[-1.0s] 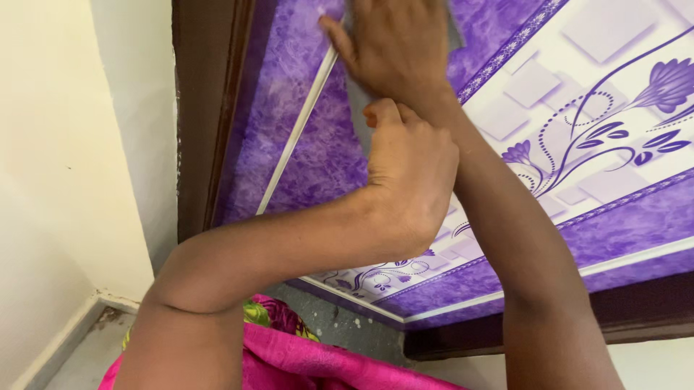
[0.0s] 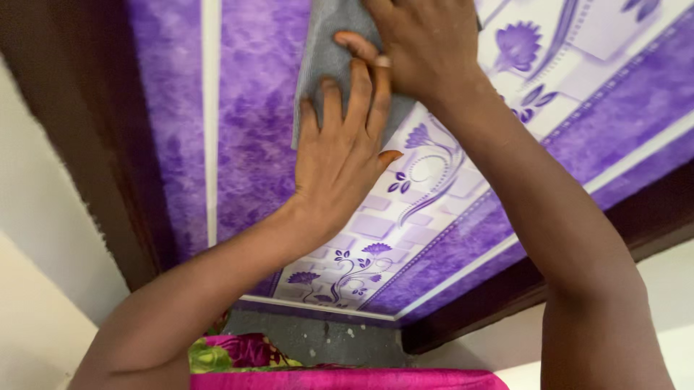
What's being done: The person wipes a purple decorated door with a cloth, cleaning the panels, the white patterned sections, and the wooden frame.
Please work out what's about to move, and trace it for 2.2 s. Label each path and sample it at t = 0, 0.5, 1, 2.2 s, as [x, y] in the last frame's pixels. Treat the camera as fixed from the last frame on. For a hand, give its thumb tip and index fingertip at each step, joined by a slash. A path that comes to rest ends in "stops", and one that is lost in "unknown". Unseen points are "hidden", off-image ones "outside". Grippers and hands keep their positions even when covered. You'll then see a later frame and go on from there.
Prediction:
grey cloth: [352, 54] [494, 118] [589, 166] outside
left hand: [395, 156]/[377, 65] [477, 189]/[484, 124] [549, 243]/[585, 179] [632, 333]/[648, 276]

